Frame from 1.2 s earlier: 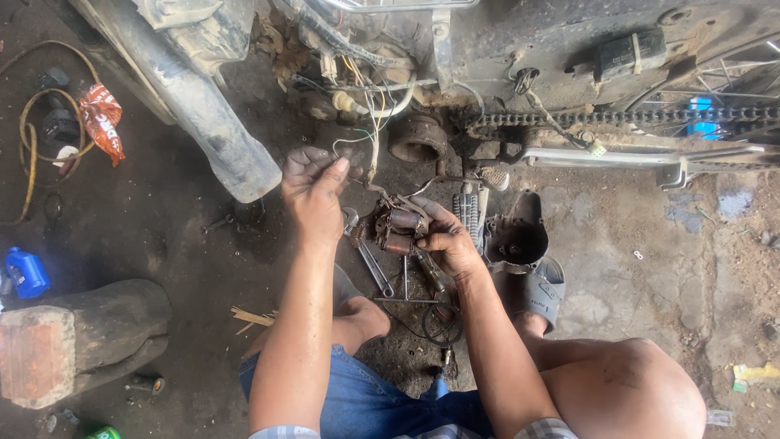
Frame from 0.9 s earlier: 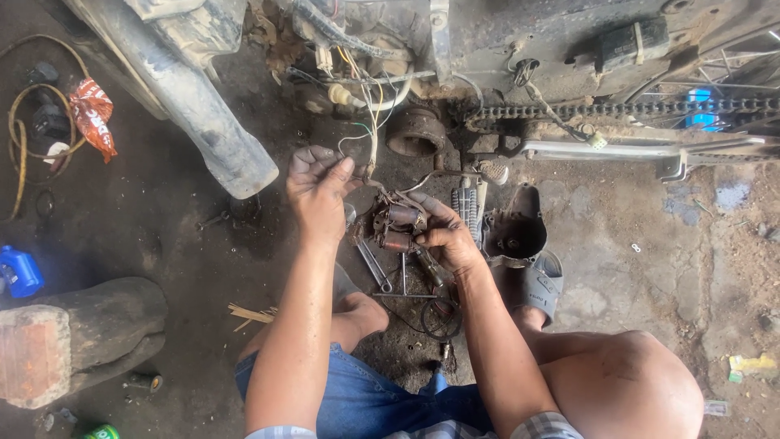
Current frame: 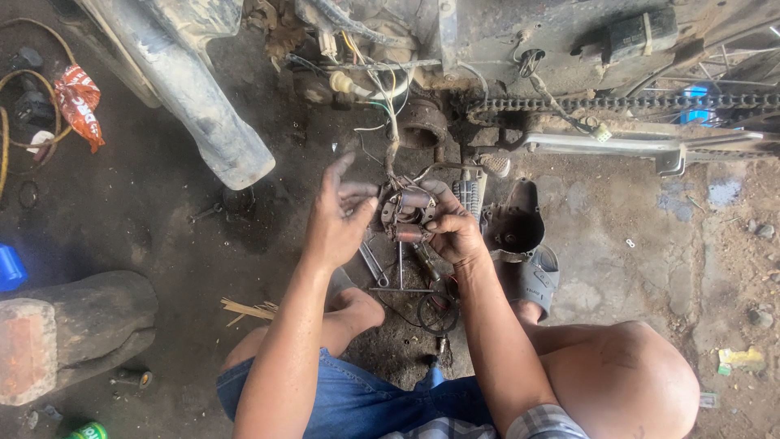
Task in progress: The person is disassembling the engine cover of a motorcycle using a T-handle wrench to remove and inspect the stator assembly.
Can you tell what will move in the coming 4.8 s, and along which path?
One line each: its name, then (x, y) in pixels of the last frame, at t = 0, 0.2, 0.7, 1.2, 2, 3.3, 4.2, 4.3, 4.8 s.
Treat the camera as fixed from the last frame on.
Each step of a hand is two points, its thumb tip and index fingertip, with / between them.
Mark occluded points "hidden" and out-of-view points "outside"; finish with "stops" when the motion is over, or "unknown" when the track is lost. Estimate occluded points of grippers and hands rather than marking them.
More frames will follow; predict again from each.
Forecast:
left hand: (370, 202)/(350, 156) (373, 199)/(352, 158) (379, 192)/(366, 152) (375, 192)/(359, 141) (374, 194)/(367, 146) (381, 191)/(347, 128) stops
right hand: (430, 232)/(424, 183) (434, 229)/(424, 182) (428, 231)/(420, 183) (430, 232)/(419, 184) (426, 234)/(406, 187) stops

